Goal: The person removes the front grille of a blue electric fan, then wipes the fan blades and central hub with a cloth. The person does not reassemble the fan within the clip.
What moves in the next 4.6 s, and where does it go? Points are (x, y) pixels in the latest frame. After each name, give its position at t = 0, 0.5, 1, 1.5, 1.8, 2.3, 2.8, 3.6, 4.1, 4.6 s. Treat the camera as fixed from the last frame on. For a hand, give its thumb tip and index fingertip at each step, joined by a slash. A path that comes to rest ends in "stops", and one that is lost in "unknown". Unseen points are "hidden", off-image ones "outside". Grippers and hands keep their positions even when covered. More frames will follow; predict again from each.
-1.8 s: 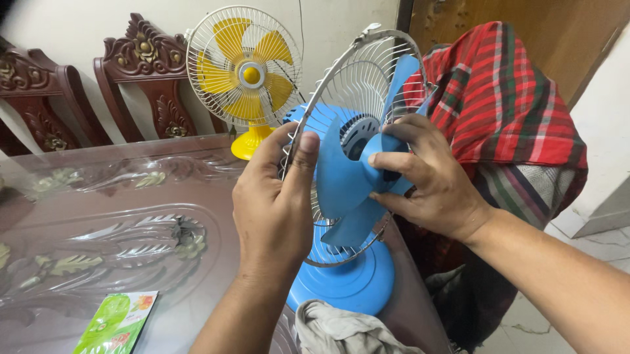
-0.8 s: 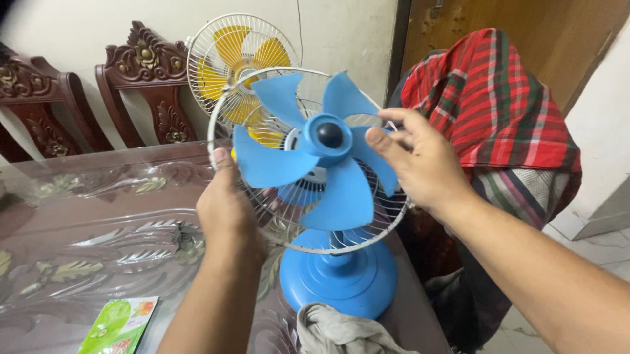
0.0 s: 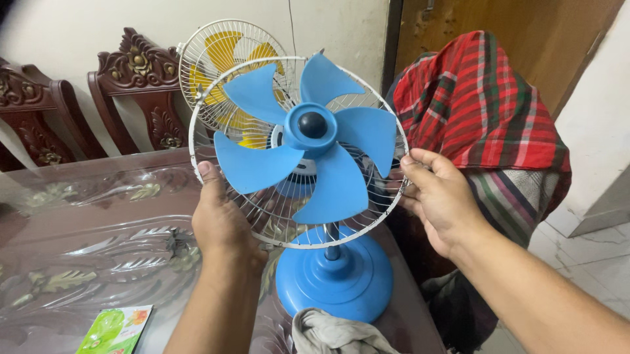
blue table fan: (311, 143) (344, 139) (383, 147) (371, 152) (362, 149) (347, 143) (350, 142) (309, 156) (312, 159) (322, 162)
left hand: (202, 162)/(238, 161) (226, 145)/(271, 147) (297, 218)/(293, 189) (321, 205)/(321, 197) (313, 202)/(323, 182) (323, 163)/(316, 136) (336, 215)/(328, 181) (308, 202)/(300, 182) (321, 209)/(312, 183) (319, 212)/(308, 181)
right hand: (407, 157)/(399, 153) (444, 150)/(403, 153) (475, 167)/(437, 165) (461, 161)/(425, 163) (450, 157)/(414, 159) (443, 141)/(403, 145) (447, 137)/(406, 137) (408, 140)/(365, 144) (406, 148)/(363, 151) (401, 166)/(366, 166)

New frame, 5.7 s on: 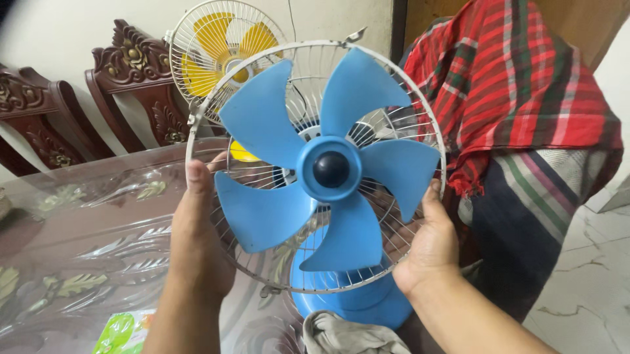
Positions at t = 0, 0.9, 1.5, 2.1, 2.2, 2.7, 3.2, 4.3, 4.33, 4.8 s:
blue table fan: (330, 185) (323, 191) (329, 190) (330, 186) (330, 187) (339, 193) (342, 191) (334, 181) (332, 181) (344, 192)
light grey cloth: (349, 336) (349, 336) (349, 336) (349, 336) (349, 336) (349, 336) outside (386, 307) (378, 309) (331, 292)
left hand: (187, 168)/(234, 159) (184, 165)/(228, 152) (262, 260)/(271, 221) (338, 266)/(317, 237) (336, 266)/(317, 236) (332, 261)/(312, 230) (335, 262)/(316, 228) (334, 267)/(315, 233) (333, 265)/(313, 234) (330, 265)/(322, 240)
right hand: (436, 179)/(394, 179) (427, 195)/(422, 165) (426, 199)/(430, 164) (426, 203)/(429, 169) (427, 206)/(430, 172) (424, 239)/(440, 209) outside/(348, 326) (353, 247)/(355, 205) (349, 254)/(350, 211) (347, 279)/(319, 251)

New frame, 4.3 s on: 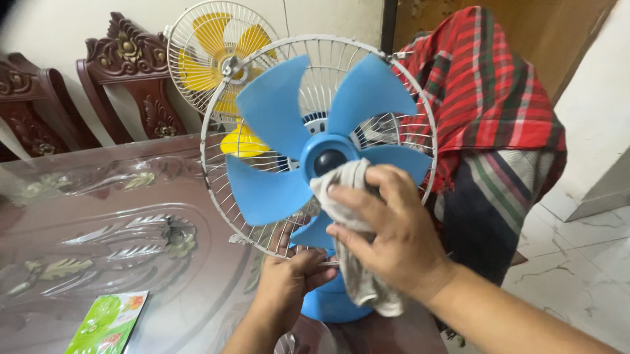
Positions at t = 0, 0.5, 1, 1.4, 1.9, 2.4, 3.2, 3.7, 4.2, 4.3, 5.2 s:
blue table fan: (320, 172) (331, 183) (326, 170) (331, 171) (330, 169) (327, 171) (331, 169) (305, 183) (315, 166) stops
light grey cloth: (354, 231) (322, 222) (345, 237) (357, 256) (348, 260) (349, 199) (354, 237) (343, 213) (337, 216) (347, 217) (341, 212)
left hand: (319, 249)/(301, 222) (316, 249)/(309, 227) (316, 247)/(307, 219) (318, 235)/(302, 211) (324, 246)/(309, 209) (326, 242)/(310, 212) (321, 239)/(318, 218) (322, 241)/(317, 217) (320, 246)/(312, 214) stops
right hand: (334, 232)/(336, 192) (332, 257)/(307, 230) (346, 250)/(325, 225) (353, 269)/(338, 249) (342, 253)/(319, 219) (350, 244)/(326, 208) (357, 254)/(334, 244) (335, 177)/(310, 157) (337, 167)/(337, 139) (352, 161)/(345, 139) (350, 156)/(348, 129)

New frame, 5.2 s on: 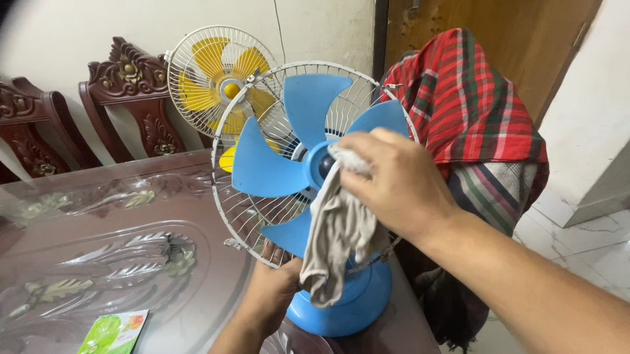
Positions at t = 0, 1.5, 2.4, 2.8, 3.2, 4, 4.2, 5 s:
blue table fan: (313, 177) (310, 177) (310, 180) (318, 183) (323, 182) (328, 181) (311, 188) (301, 188)
light grey cloth: (335, 221) (341, 244) (363, 255) (368, 242) (370, 255) (377, 242) (360, 260) (355, 256)
left hand: (316, 255)/(306, 224) (294, 239)/(298, 222) (302, 235)/(295, 222) (299, 231)/(291, 222) (296, 232)/(293, 222) (305, 234)/(299, 217) (306, 237)/(295, 218) (308, 241)/(285, 211)
right hand: (343, 169)/(341, 143) (343, 192)/(325, 182) (346, 201)/(323, 188) (358, 172)/(330, 160) (357, 194)/(343, 180) (365, 161)/(351, 157) (330, 176)/(313, 161) (331, 204)/(308, 186)

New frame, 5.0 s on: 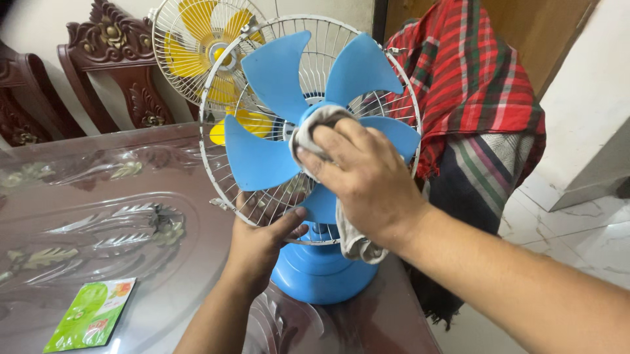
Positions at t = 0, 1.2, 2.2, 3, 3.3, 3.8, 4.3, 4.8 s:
blue table fan: (293, 157) (331, 141) (318, 118) (327, 143) (329, 151) (334, 153) (339, 151) (331, 139)
light grey cloth: (346, 221) (360, 183) (294, 155) (379, 173) (339, 239) (351, 189) (370, 233) (314, 160)
left hand: (300, 210)/(278, 180) (299, 216)/(273, 174) (284, 191)/(264, 169) (295, 201)/(268, 171) (293, 202)/(266, 171) (287, 190)/(271, 172) (272, 187)/(269, 172) (279, 185)/(268, 172)
right hand: (323, 169)/(300, 150) (264, 217)/(262, 168) (314, 177)/(290, 164) (309, 207)/(301, 195) (348, 253)/(328, 242) (329, 228)/(315, 198) (384, 215)/(363, 199) (318, 209)/(299, 162)

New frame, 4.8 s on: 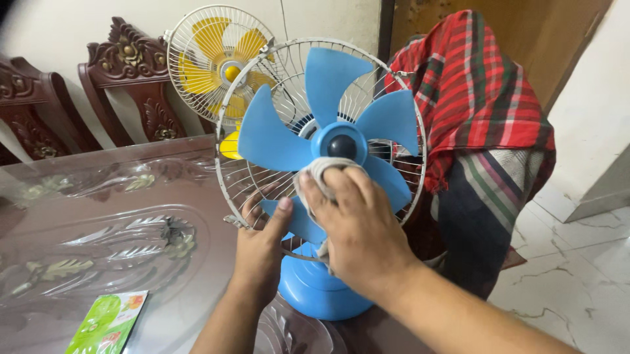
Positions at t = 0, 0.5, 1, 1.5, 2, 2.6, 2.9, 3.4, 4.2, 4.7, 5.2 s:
blue table fan: (337, 155) (335, 165) (341, 166) (336, 154) (335, 163) (341, 168) (341, 161) (343, 172) (338, 160) (341, 170) (343, 169)
light grey cloth: (320, 177) (325, 199) (354, 227) (318, 182) (342, 187) (333, 234) (324, 182) (349, 238) (327, 182) (346, 212) (351, 195)
left hand: (285, 200)/(274, 187) (288, 203)/(275, 190) (277, 205)/(270, 184) (294, 204)/(281, 189) (285, 201)/(275, 190) (271, 197)/(273, 185) (286, 202)/(277, 184) (289, 203)/(276, 188) (312, 231)/(279, 192) (277, 201)/(272, 188) (286, 200)/(276, 188)
right hand: (323, 225)/(305, 179) (338, 237)/(311, 206) (352, 268)/(322, 235) (332, 220)/(308, 184) (339, 230)/(326, 191) (347, 260)/(321, 235) (331, 222)/(308, 183) (335, 274)/(311, 250) (317, 217)/(301, 191) (351, 251)/(333, 227) (349, 232)/(330, 209)

